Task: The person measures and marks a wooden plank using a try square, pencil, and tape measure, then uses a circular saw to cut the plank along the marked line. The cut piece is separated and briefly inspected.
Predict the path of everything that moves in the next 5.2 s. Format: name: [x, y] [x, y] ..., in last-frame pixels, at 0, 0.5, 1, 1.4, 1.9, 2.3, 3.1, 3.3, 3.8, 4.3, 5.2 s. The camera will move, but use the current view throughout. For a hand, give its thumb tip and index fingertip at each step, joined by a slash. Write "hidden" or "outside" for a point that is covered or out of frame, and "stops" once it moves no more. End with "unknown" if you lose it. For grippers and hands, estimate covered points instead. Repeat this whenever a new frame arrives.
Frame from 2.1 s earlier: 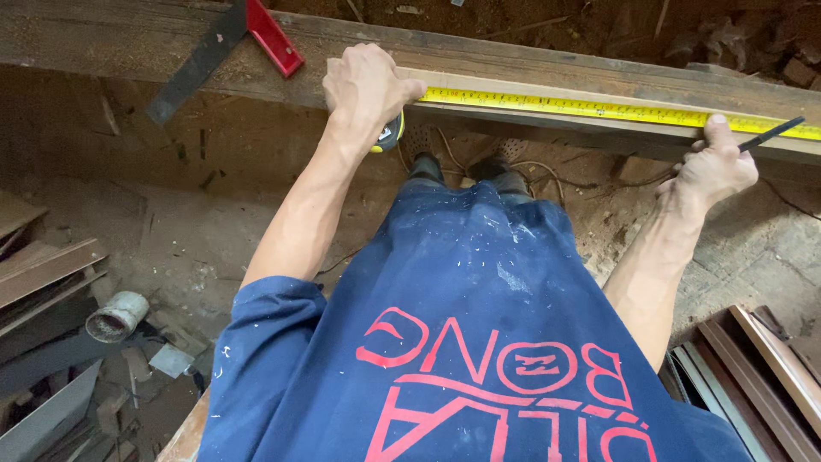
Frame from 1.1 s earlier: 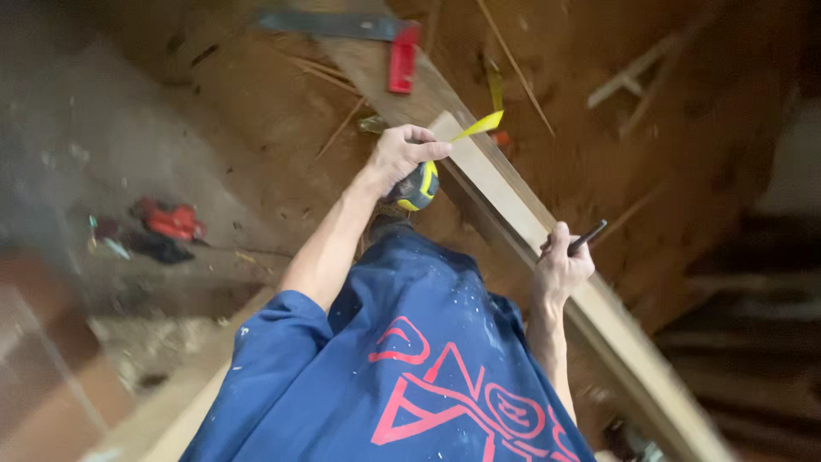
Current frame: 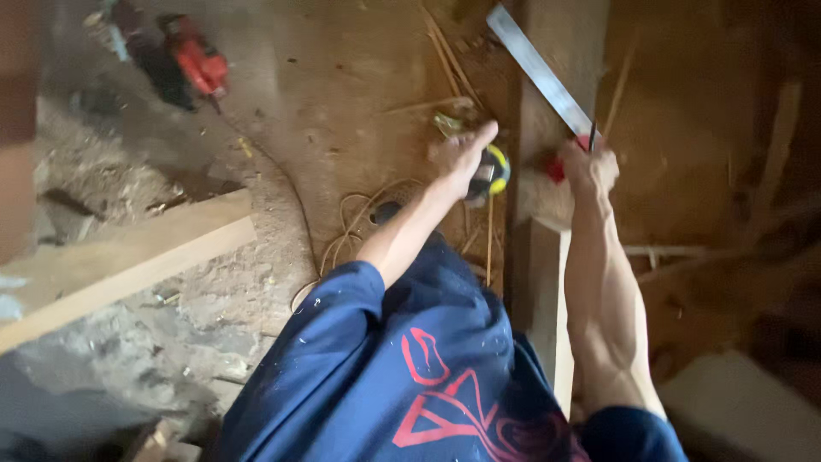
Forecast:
yellow and black tape measure: [489, 172] [510, 92] [506, 120] [502, 146] [495, 184] stops
try square with red handle: [554, 90] [678, 159] [482, 182] [505, 162] [677, 232] [594, 348] [517, 371] [511, 386] [516, 392] [547, 309] [483, 389]
dark pencil: [591, 137] [734, 173] [576, 216] [599, 222] [689, 364] [555, 431] [471, 455] outside [466, 456] [513, 403] [431, 444]
light wooden plank: [549, 321] [549, 321] [549, 321] [549, 321] [524, 295] [541, 290] [518, 350] [518, 350] [512, 348] [473, 325] [461, 403]
left hand: [492, 126]/[480, 145] [494, 65]/[474, 77] [450, 213]/[446, 203] [497, 340]/[537, 312] [520, 351]/[573, 330] [521, 317]/[586, 341] [458, 421]/[498, 429] [450, 450]/[488, 459] [499, 396]/[556, 422] [473, 379]/[535, 388] [408, 444]/outside
right hand: [571, 143]/[576, 154] [676, 163]/[667, 169] [549, 222]/[542, 214] [566, 218]/[559, 215] [669, 331]/[665, 324] [564, 416]/[571, 405] [481, 443]/[479, 438] [472, 458]/[476, 447] [476, 449]/[471, 439] [511, 402]/[502, 390] [436, 436]/[437, 427]

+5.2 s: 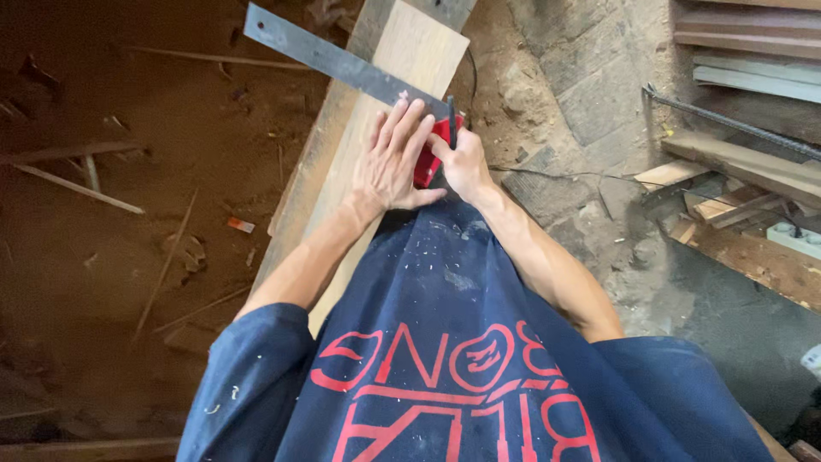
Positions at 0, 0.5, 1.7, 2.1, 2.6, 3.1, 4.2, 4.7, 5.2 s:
try square with red handle: [372, 80] [381, 69] [416, 45] [418, 47] [421, 49] [429, 45] [432, 27] [439, 31] [462, 29]
dark pencil: [452, 123] [477, 116] [507, 41] [479, 42] [495, 64] [533, 52] [500, 32] [578, 52] [578, 50]
light wooden plank: [353, 193] [345, 178] stops
left hand: [442, 194]/[426, 117] [436, 171]/[426, 108] [475, 164]/[465, 89] [476, 159]/[468, 92] [469, 148]/[465, 86] [478, 142]/[474, 79] [477, 135]/[479, 70] [493, 122]/[485, 62] [511, 138]/[512, 71]
right hand: [431, 137]/[427, 137] [455, 121]/[465, 113] [502, 30]/[493, 34] [467, 39]/[467, 29] [482, 62]/[482, 52] [521, 47]/[519, 44] [490, 32]/[491, 21] [564, 46]/[566, 45] [569, 40]/[571, 40]

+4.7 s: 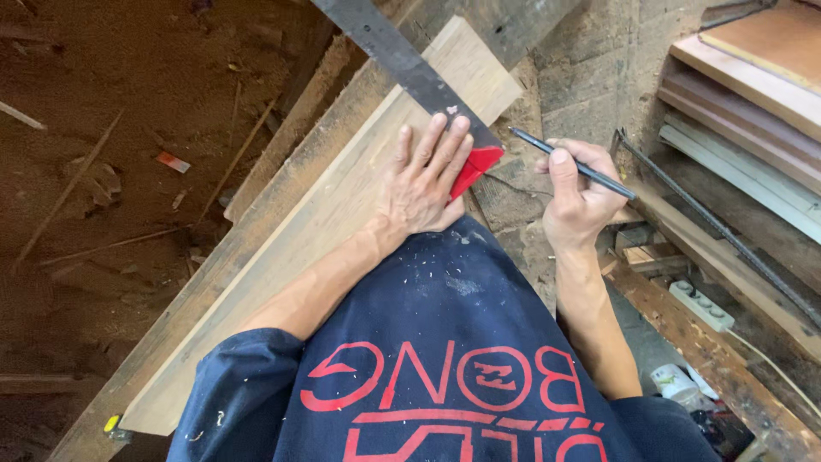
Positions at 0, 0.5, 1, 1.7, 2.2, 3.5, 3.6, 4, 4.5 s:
try square with red handle: [417, 77] [444, 78] [447, 79] [392, 74] [444, 105] [448, 69] [450, 70] [471, 71] [413, 94]
dark pencil: [572, 163] [574, 165] [548, 120] [581, 156] [622, 135] [506, 82] [505, 82] [504, 91] [436, 146]
light wooden plank: [321, 225] [321, 225] [321, 225] [321, 225] [321, 225] [321, 225] [321, 225] [321, 225] [179, 210]
left hand: [466, 193]/[468, 131] [482, 213]/[497, 150] [483, 215]/[500, 152] [455, 187]/[460, 130] [395, 149]/[386, 143] [442, 93]/[425, 88] [444, 94]/[426, 90] [460, 93]/[445, 93] [277, 236]/[234, 231]
right hand: [560, 153]/[560, 147] [568, 153]/[568, 148] [538, 112]/[538, 105] [570, 147]/[567, 142] [629, 121]/[620, 115] [521, 74]/[506, 74] [521, 75]/[507, 74] [512, 82]/[505, 78] [367, 162]/[382, 167]

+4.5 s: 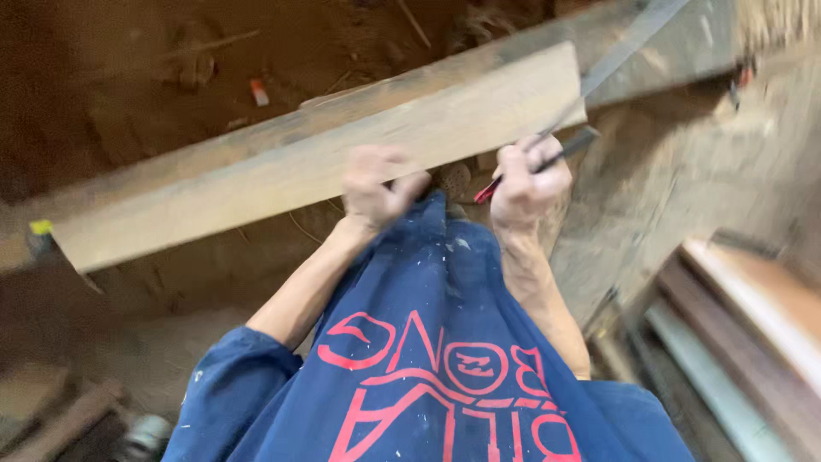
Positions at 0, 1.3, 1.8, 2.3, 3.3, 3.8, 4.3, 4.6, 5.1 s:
try square with red handle: [564, 113] [179, 48] [586, 13] [664, 10] [516, 74] [517, 103] [523, 100] [522, 95] [519, 71]
dark pencil: [562, 151] [235, 112] [541, 84] [622, 56] [645, 155] [628, 133] [649, 134] [629, 120] [573, 65]
light wooden plank: [333, 164] [122, 133] [344, 59] [451, 99] [426, 144] stops
left hand: [414, 182]/[394, 164] [65, 67]/outside [347, 132]/[337, 49] [432, 175]/[444, 107] [478, 29]/[478, 12] [482, 75]/[476, 66] [488, 66]/[488, 50] [490, 58]/[486, 44] [497, 60]/[493, 45]
right hand: [513, 145]/[519, 154] [210, 144]/[224, 131] [495, 66]/[495, 89] [584, 40]/[580, 75] [679, 127]/[642, 155] [699, 121]/[641, 128] [687, 125]/[638, 131] [637, 111]/[616, 111] [565, 62]/[565, 59]

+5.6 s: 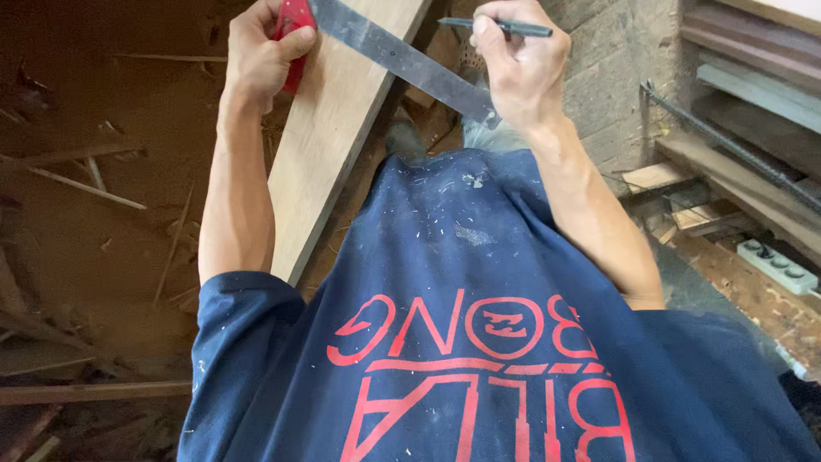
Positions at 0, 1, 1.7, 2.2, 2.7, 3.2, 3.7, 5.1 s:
try square with red handle: [378, 45] [365, 47] [368, 40] [358, 36] [368, 38] [365, 23] [372, 32] outside
dark pencil: [495, 26] [502, 45] [467, 35] [424, 27] [482, 47] [502, 20] [438, 12] outside
left hand: [312, 32]/[303, 15] [307, 36]/[293, 18] [315, 34]/[301, 21] [315, 36]/[300, 21] [320, 30]/[306, 17] [314, 9]/outside [343, 29]/[329, 17] [342, 5]/outside
right hand: [481, 22]/[481, 20] [490, 36]/[489, 33] [466, 35]/[457, 26] [422, 22]/[416, 14] [472, 37]/[466, 39] [503, 14]/[496, 7] [432, 15]/[433, 0] outside

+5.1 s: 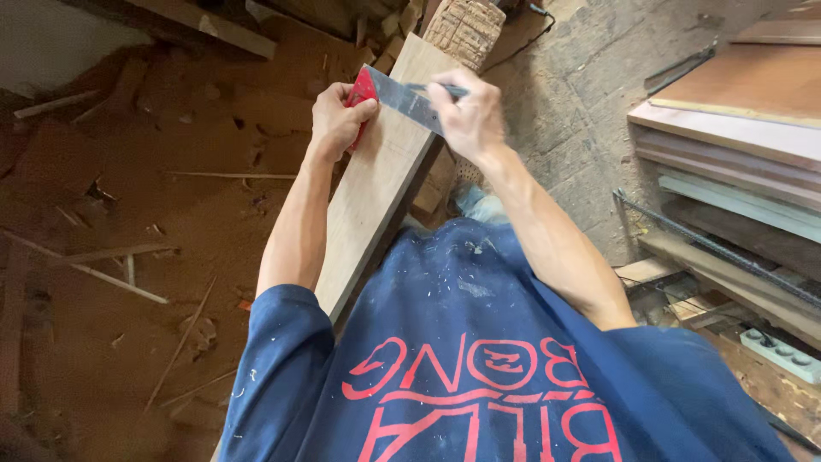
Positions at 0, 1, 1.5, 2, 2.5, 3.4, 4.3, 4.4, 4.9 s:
try square with red handle: [395, 95] [531, 8] outside [431, 20] stops
dark pencil: [436, 89] [520, 38] hidden hidden hidden hidden hidden hidden hidden
light wooden plank: [363, 205] [363, 205] [363, 205] [363, 205] [363, 205] [255, 187] [306, 121] [299, 122] [300, 117]
red and grey circular saw: hidden outside outside outside [623, 29] [510, 104] [382, 114] [377, 110] [374, 113]
left hand: [373, 103]/[363, 96] [513, 93]/[507, 87] [551, 12]/[540, 13] [569, 56]/[559, 61] [552, 86]/[548, 86] [326, 153]/[289, 98] [335, 100]/[286, 80] [332, 99]/[283, 83] [331, 92]/[284, 80]
right hand: [440, 88]/[435, 87] [513, 43]/[516, 51] outside [597, 27]/[601, 17] [618, 4]/outside [480, 126]/[487, 104] [364, 139]/[363, 117] [368, 140]/[364, 115] [373, 134]/[366, 112]

